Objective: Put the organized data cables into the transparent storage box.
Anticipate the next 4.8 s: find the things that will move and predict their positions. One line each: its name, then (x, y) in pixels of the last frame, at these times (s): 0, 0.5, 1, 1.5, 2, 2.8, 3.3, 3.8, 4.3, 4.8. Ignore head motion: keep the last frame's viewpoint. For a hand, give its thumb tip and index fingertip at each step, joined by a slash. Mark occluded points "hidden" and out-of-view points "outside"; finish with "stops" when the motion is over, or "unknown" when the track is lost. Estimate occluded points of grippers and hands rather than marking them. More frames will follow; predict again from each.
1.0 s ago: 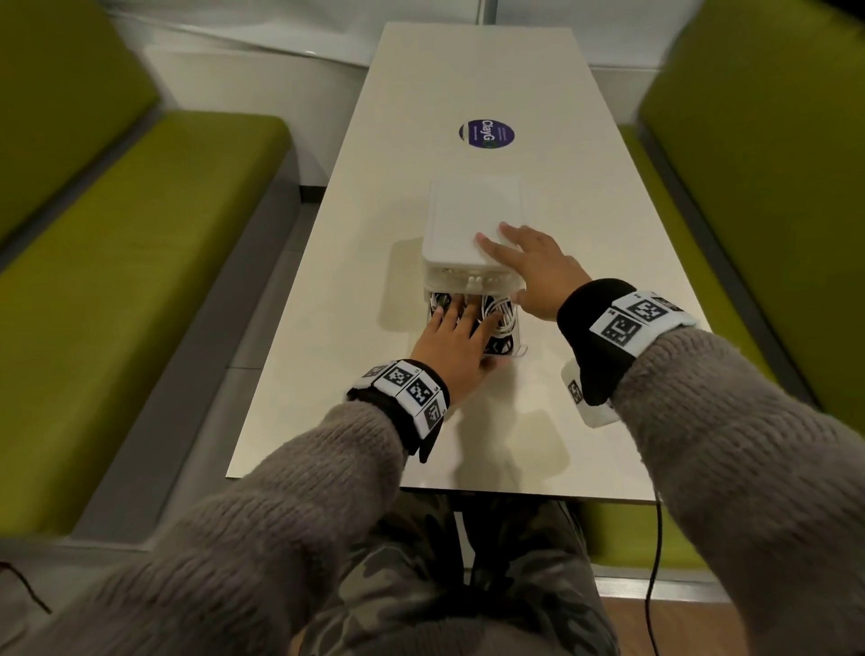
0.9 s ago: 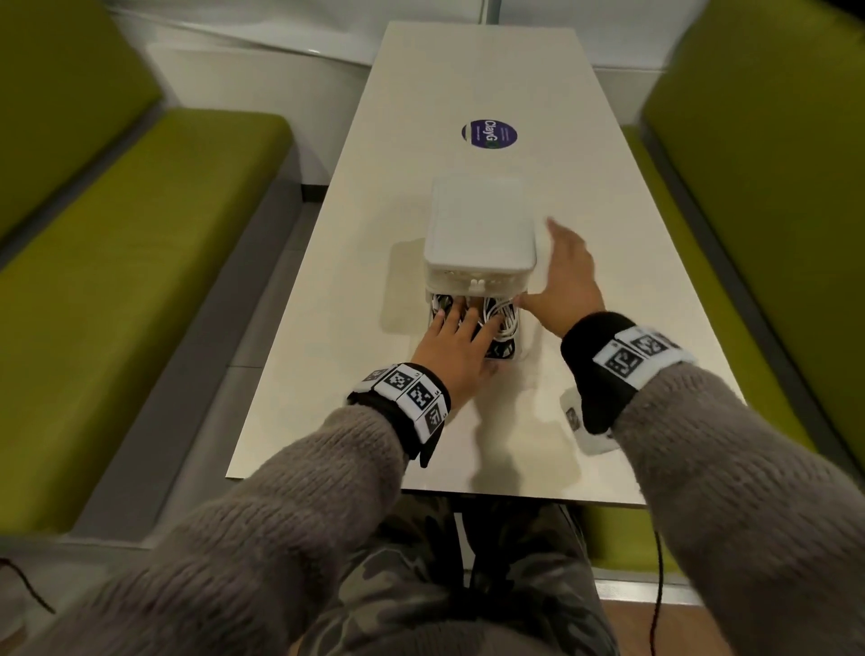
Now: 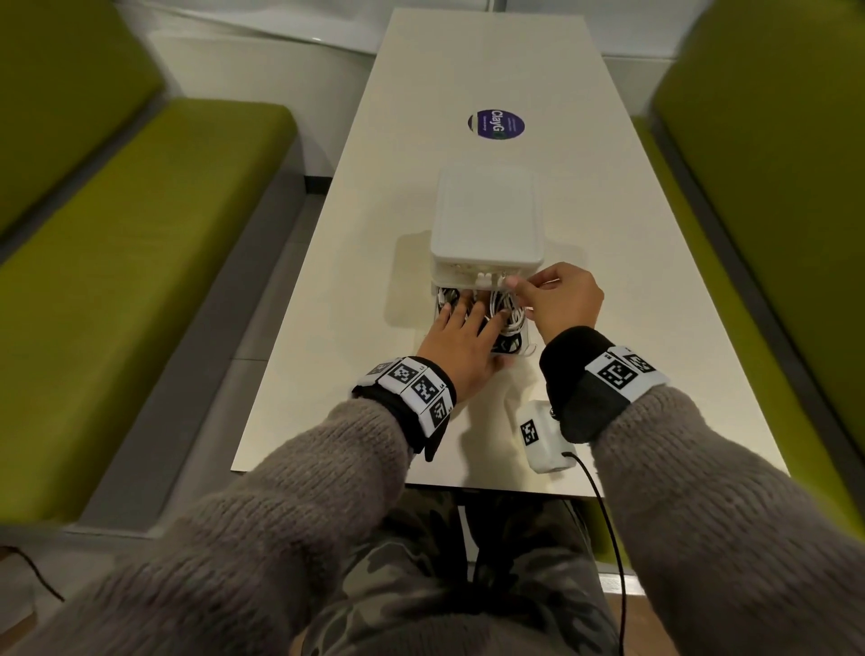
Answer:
bunch of black and white data cables: (487, 318) (485, 319) (475, 323) (475, 323) (474, 322) (476, 308) stops
left hand: (508, 352)/(501, 304) (509, 354)/(502, 306) (493, 359)/(490, 303) (490, 361)/(488, 312) (488, 361)/(488, 311) (488, 340)/(488, 291) (486, 339)/(485, 289) (486, 339)/(486, 281) (464, 332)/(435, 284) (441, 315)/(439, 300)
right hand: (501, 273)/(523, 284) (507, 272)/(519, 282) (508, 297)/(513, 304) (495, 301)/(533, 259) (490, 293)/(518, 289) (508, 276)/(483, 235) (507, 288)/(487, 248) (507, 298)/(483, 240) (500, 293)/(482, 238) (480, 309)/(482, 236)

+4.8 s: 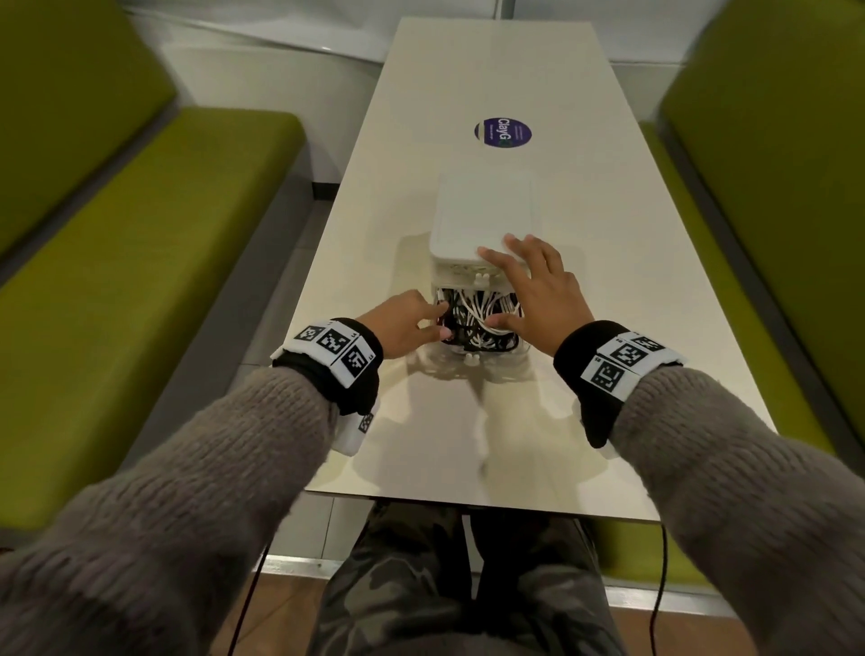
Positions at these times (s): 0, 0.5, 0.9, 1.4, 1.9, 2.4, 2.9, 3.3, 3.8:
transparent storage box drawer: (480, 337) (479, 337) (479, 340) (480, 335) (479, 326) (482, 319) (482, 316) (483, 315) (480, 303)
bunch of black and white data cables: (480, 319) (481, 319) (483, 318) (483, 314) (488, 310) (493, 309) (491, 306) (484, 303) (481, 293)
left hand: (446, 327)/(444, 311) (481, 356)/(466, 346) (469, 333)/(468, 325) (488, 339)/(471, 339) (479, 333)/(465, 324) (478, 352)/(505, 328) (482, 323)/(483, 306) (471, 330)/(463, 207) (449, 305)/(457, 229)
right hand: (485, 321)/(488, 247) (486, 317)/(489, 246) (487, 317)/(490, 247) (485, 319)/(487, 246) (490, 337)/(488, 247) (529, 305)/(497, 241) (523, 307)/(491, 247) (505, 306)/(491, 243) (506, 312)/(492, 251)

